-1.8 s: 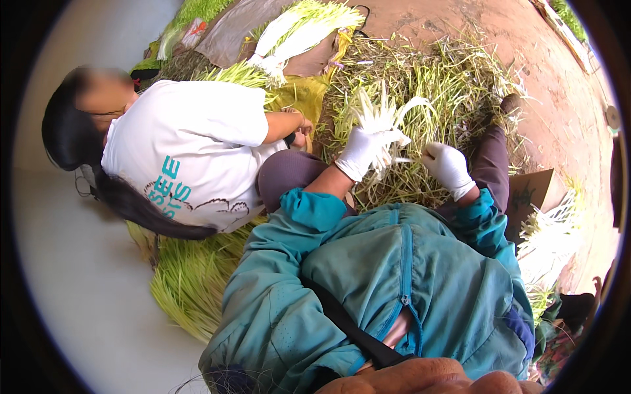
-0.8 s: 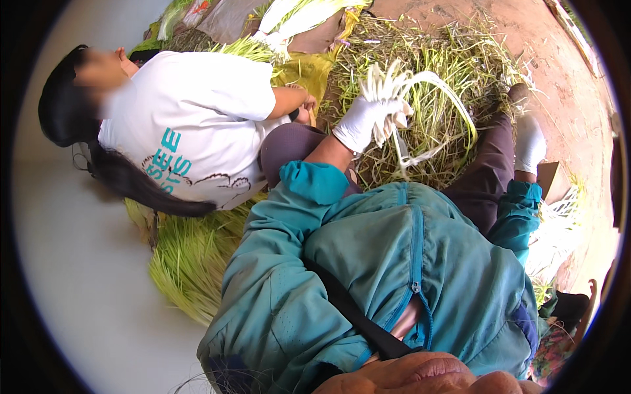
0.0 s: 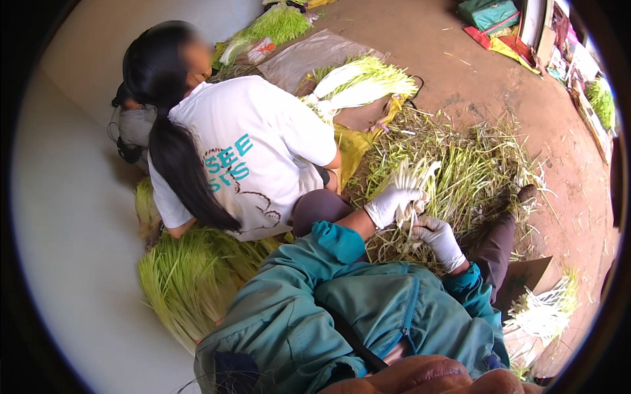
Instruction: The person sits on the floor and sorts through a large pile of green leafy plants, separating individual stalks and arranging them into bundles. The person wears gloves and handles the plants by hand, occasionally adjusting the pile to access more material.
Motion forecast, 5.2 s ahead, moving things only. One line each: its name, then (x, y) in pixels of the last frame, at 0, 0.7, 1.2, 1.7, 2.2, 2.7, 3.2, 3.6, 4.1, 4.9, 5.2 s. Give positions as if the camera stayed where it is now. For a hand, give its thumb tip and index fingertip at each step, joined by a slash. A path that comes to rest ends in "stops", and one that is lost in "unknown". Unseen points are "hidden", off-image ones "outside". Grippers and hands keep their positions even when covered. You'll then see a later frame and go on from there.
bundle of trimmed pale stalks: (409, 187) (389, 172) (398, 177) (386, 158) (382, 155) (400, 165) (414, 195) (410, 182) (407, 161) (412, 157) (407, 160)
single pale green stalk: (418, 197) (406, 200) (415, 202) (411, 180) (408, 180) (416, 195) (419, 203) hidden hidden hidden hidden
single pale green stalk: hidden hidden hidden hidden hidden hidden hidden hidden hidden (445, 213) (465, 192)
left hand: (420, 192)/(425, 193) (402, 169)/(408, 174) (410, 173)/(414, 178) (383, 145)/(390, 145) (383, 143)/(391, 143) (395, 154)/(406, 154) (429, 201)/(434, 197) (417, 174)/(422, 178) (415, 157)/(423, 161) stops
right hand: (416, 228)/(412, 225) (447, 253)/(449, 241) (427, 239)/(420, 244) (481, 248)/(473, 256) (474, 250)/(468, 245) (426, 252)/(421, 246) (420, 222)/(416, 229) (413, 241)/(411, 241) (452, 221)/(449, 220) (436, 230)/(438, 232) (445, 216)/(446, 212)

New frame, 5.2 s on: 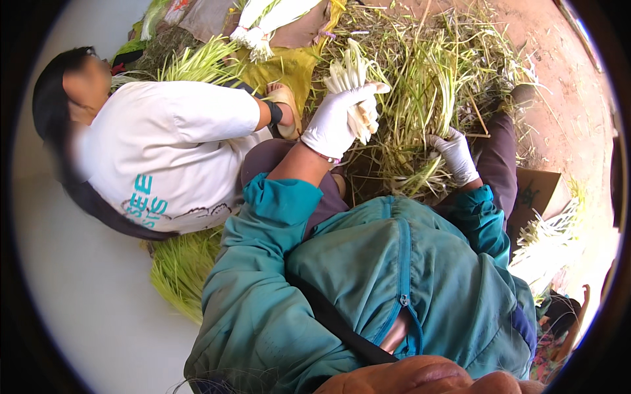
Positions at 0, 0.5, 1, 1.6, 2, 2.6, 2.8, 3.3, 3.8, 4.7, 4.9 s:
bundle of trimmed pale stalks: (353, 91) (359, 108) (358, 102) (352, 106) (359, 104) (368, 105) (347, 93) (337, 85) (340, 85) (367, 110) (383, 124)
single pale green stalk: (446, 103) (439, 95) (430, 85) (436, 88) (423, 103) (396, 109) (375, 106) (369, 111) (368, 113) (400, 117) (403, 122)
left hand: (366, 87)/(383, 88) (381, 106)/(389, 98) (376, 101)/(388, 103) (371, 101)/(385, 103) (378, 104)/(389, 102) (387, 111)/(390, 108) (376, 98)/(377, 99) (359, 83)/(359, 89) (357, 84)/(363, 86) (387, 112)/(395, 110) (398, 131)/(401, 129)
right hand: (426, 137)/(425, 129) (441, 133)/(439, 128) (444, 115)/(440, 109) (437, 121)/(429, 114) (422, 127)/(414, 117) (404, 129)/(403, 126) (417, 127)/(418, 125) (447, 143)/(447, 144) (394, 160)/(385, 162) (436, 129)/(420, 133) (399, 140)/(393, 131)

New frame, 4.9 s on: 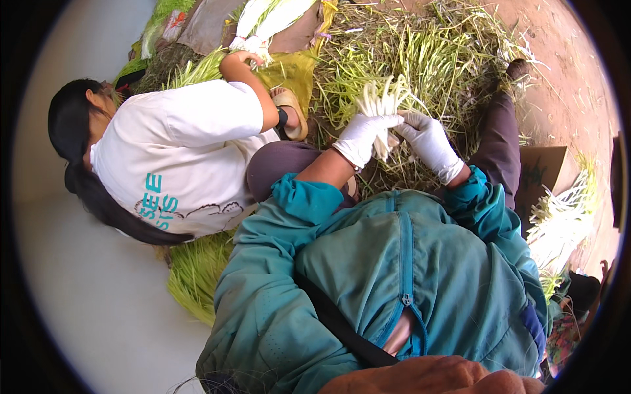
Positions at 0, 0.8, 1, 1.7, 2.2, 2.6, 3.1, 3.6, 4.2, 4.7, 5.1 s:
bundle of trimmed pale stalks: (380, 112) (337, 93) (344, 93) (340, 84) (336, 96) (354, 111) (343, 104) (312, 86) (342, 94) (329, 84) (346, 92)
single pale green stalk: hidden hidden hidden (403, 134) (460, 91) (432, 76) (374, 114) (363, 105) (368, 108) (374, 102) (366, 101)
left hand: (395, 118)/(398, 116) (343, 81)/(353, 82) (348, 83)/(362, 85) (340, 75)/(349, 68) (337, 80)/(347, 77) (371, 104)/(384, 98) (369, 101)/(375, 98) (338, 77)/(344, 81) (363, 93)/(370, 91) (341, 82)/(349, 79) (360, 90)/(368, 87)
right hand: (397, 125)/(391, 118) (430, 170)/(422, 155) (445, 113)/(442, 107) (419, 161)/(423, 164) (449, 135)/(440, 132) (429, 137)/(419, 132) (404, 150)/(399, 143) (437, 174)/(436, 173) (386, 142)/(382, 130) (441, 160)/(442, 157) (388, 151)/(379, 142)

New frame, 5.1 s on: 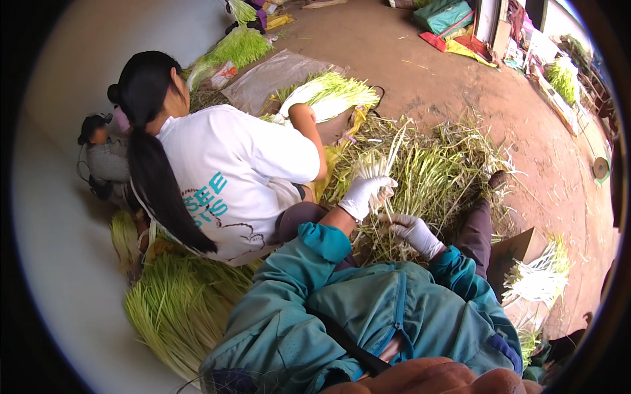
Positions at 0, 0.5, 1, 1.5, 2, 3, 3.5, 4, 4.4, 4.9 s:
bundle of trimmed pale stalks: (375, 177) (381, 189) (390, 196) (375, 187) (362, 176) (373, 184) (365, 184) (364, 191) (357, 180) (348, 177)
single pale green stalk: (385, 187) (394, 196) (401, 209) (387, 213) (381, 197) (388, 206) (387, 207) (385, 217) (386, 213) (376, 192)
left hand: (385, 177)/(390, 177) (396, 188)/(401, 188) (399, 194)/(406, 198) (381, 179)/(390, 181) (363, 164)/(374, 164) (381, 179)/(391, 181) (372, 176)/(383, 176) (371, 183)/(381, 183) (360, 170)/(370, 169) (349, 163)/(357, 160)
right hand: (393, 227)/(386, 221) (399, 217)/(395, 221) (397, 225)/(390, 227) (398, 237)/(397, 244) (429, 247)/(430, 241) (412, 238)/(406, 247) (417, 247)/(410, 257) (424, 270)/(416, 278) (435, 279)/(426, 286) (487, 259)/(480, 248)

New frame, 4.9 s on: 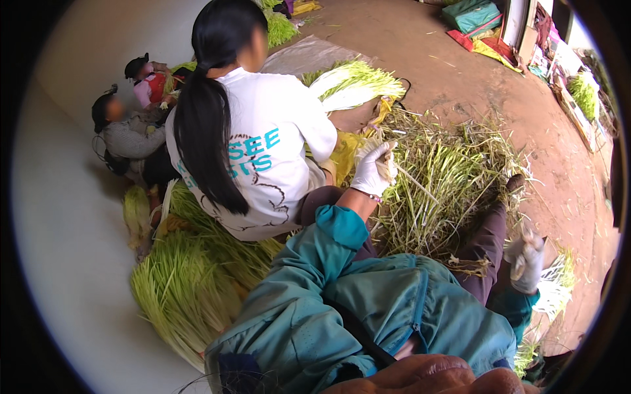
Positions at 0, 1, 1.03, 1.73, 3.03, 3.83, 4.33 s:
bundle of trimmed pale stalks: (381, 158) (406, 177) (407, 176) (416, 189) (401, 179) (399, 155) (390, 153)
single pale green stalk: (406, 175) (419, 192) (420, 193) (423, 199) hidden hidden hidden
left hand: (382, 144)/(391, 143) (416, 171)/(424, 173) (418, 171)/(426, 173) (432, 195)/(435, 189) (410, 170)/(417, 174) (412, 154)/(416, 151) (401, 149)/(409, 139)
right hand: (510, 246)/(503, 236) (430, 235)/(432, 208) (425, 236)/(424, 213) (423, 212)/(419, 224) (468, 249)/(478, 233) (497, 161)/(496, 133) (488, 127)/(484, 97)

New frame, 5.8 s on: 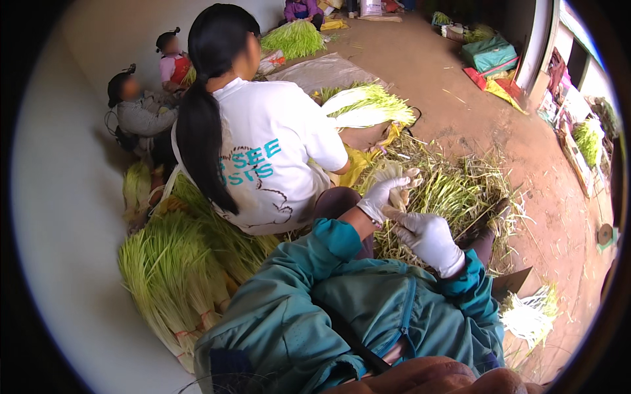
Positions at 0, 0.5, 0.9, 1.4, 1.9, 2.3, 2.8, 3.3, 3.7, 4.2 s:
bundle of trimmed pale stalks: (396, 185) (394, 183) (390, 171) (387, 175) (392, 173) (394, 176) (395, 168) (422, 200) (402, 225) (401, 219)
stalk with withered leaves: hidden hidden hidden hidden (405, 246) (426, 234) (456, 208) (440, 239) (467, 256) (489, 237)
left hand: (406, 178)/(415, 170) (402, 175)/(412, 167) (395, 163)/(405, 154) (394, 169)/(402, 166) (401, 170)/(405, 173) (405, 176)/(411, 175) (403, 149)/(411, 147) (436, 199)/(443, 197) (411, 218)/(413, 211) (409, 216)/(416, 217)
right hand: (397, 232)/(392, 214) (409, 240)/(403, 229) (429, 260)/(424, 253) (430, 245)/(427, 244) (391, 272)/(393, 272) (412, 252)/(412, 254) (467, 216)/(464, 215) (456, 236)/(456, 238) (528, 222)/(519, 213) (554, 217)/(549, 203)

